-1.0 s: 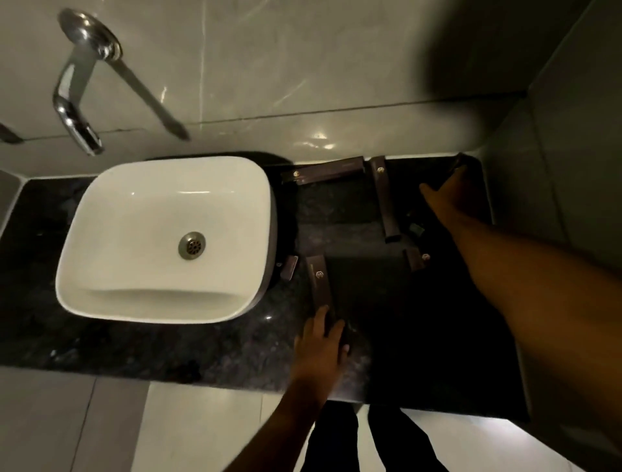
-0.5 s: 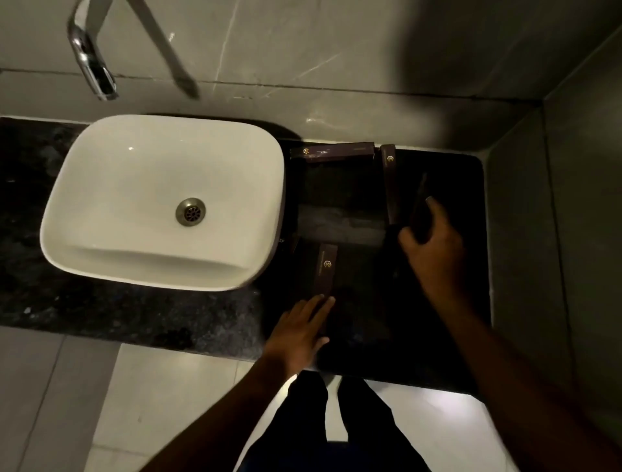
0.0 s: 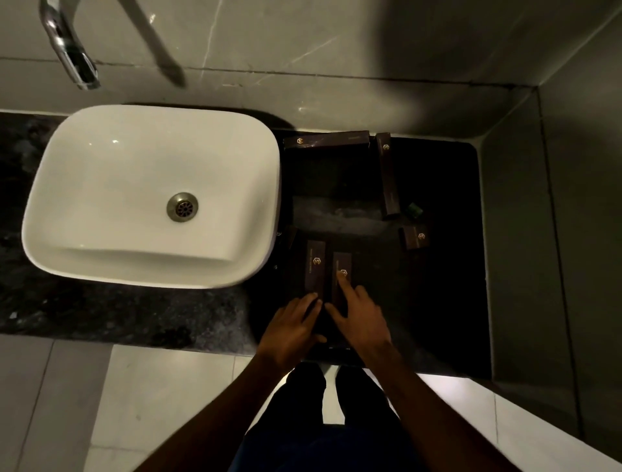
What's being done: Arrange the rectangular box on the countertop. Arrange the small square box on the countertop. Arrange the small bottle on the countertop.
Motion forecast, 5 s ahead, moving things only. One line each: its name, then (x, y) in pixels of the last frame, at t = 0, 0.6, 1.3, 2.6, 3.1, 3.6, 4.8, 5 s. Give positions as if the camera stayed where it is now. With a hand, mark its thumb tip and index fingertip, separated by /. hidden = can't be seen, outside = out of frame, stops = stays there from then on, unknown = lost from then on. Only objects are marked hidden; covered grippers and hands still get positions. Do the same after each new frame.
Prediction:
long brown box with gold logo: (314, 275) (312, 281) (308, 292) stops
long slim brown box: (329, 140) (329, 140) (340, 138) (405, 301) (408, 317) stops
long slim brown box: (388, 175) (388, 175) (385, 175) (448, 308) hidden hidden (449, 312) (449, 312)
small square brown box: (286, 239) (286, 239) (286, 239) (286, 239) (290, 227) (324, 210) (311, 217) (311, 217)
small square brown box: (415, 236) (415, 236) (415, 236) (415, 236) (412, 237) (363, 220) (346, 219) (346, 219)
left hand: (322, 341)/(317, 307) (325, 343)/(314, 309) (323, 149)/(323, 139) (427, 343)/(432, 302) (312, 234)/(306, 215) (327, 218)/(328, 194) (407, 207)/(394, 197) (437, 204)/(415, 187)
right hand: (326, 304)/(341, 272) (325, 293)/(344, 260) (374, 173)/(396, 163) (436, 312)/(452, 311) (399, 243)/(426, 236) (361, 236)/(362, 213) (471, 185)/(481, 186) (458, 170)/(482, 163)

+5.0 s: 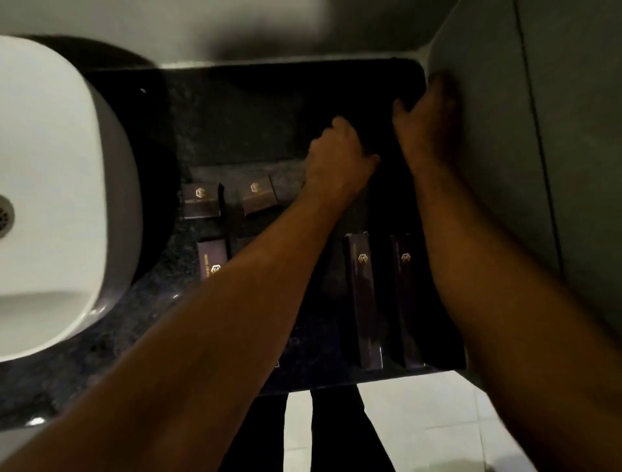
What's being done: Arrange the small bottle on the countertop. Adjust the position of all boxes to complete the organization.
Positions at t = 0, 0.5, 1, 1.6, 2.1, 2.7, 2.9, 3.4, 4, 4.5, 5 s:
long brown box with gold logo: (216, 272) (216, 272) (216, 272) (216, 272) (216, 272) (216, 272) (216, 272) (218, 302) (223, 304) stops
long brown box with gold logo: (249, 245) (249, 245) (249, 245) (249, 245) (249, 245) (249, 245) (249, 245) (249, 245) (265, 298) stops
long slim brown box: (364, 300) (364, 300) (364, 300) (364, 300) (364, 300) (367, 286) (368, 284) (350, 301) (350, 301) (350, 301) hidden
long slim brown box: (409, 298) (409, 298) (409, 298) (409, 298) (409, 298) (399, 289) (397, 286) (373, 280) stops
small square brown box: (201, 200) (201, 200) (201, 200) (201, 200) (201, 200) (201, 200) (201, 200) (201, 200) (201, 200) (212, 200) (217, 196)
small dark green bottle: (354, 166) (357, 170) (360, 170) (359, 172) (363, 177) (361, 185) stops
small dark bottle: hidden (390, 170) (399, 165) (389, 184) (389, 183) (378, 188) stops
left hand: (376, 153)/(344, 132) (360, 184)/(356, 161) (366, 186)/(357, 163) (366, 189)/(357, 168) (368, 196)/(361, 172) (378, 286)/(352, 239) (377, 281)/(358, 234) (224, 293)/(208, 273) (222, 305)/(214, 279) (210, 209)/(193, 146) (218, 209)/(193, 137)
right hand: (400, 98)/(432, 85) (379, 185)/(380, 160) (386, 178)/(398, 158) (372, 192)/(379, 177) (376, 196)/(378, 169) (394, 293)/(401, 273) (392, 287)/(398, 267) (309, 307)/(311, 293) (248, 325)/(251, 288) (265, 220)/(256, 167) (261, 216)/(254, 163)

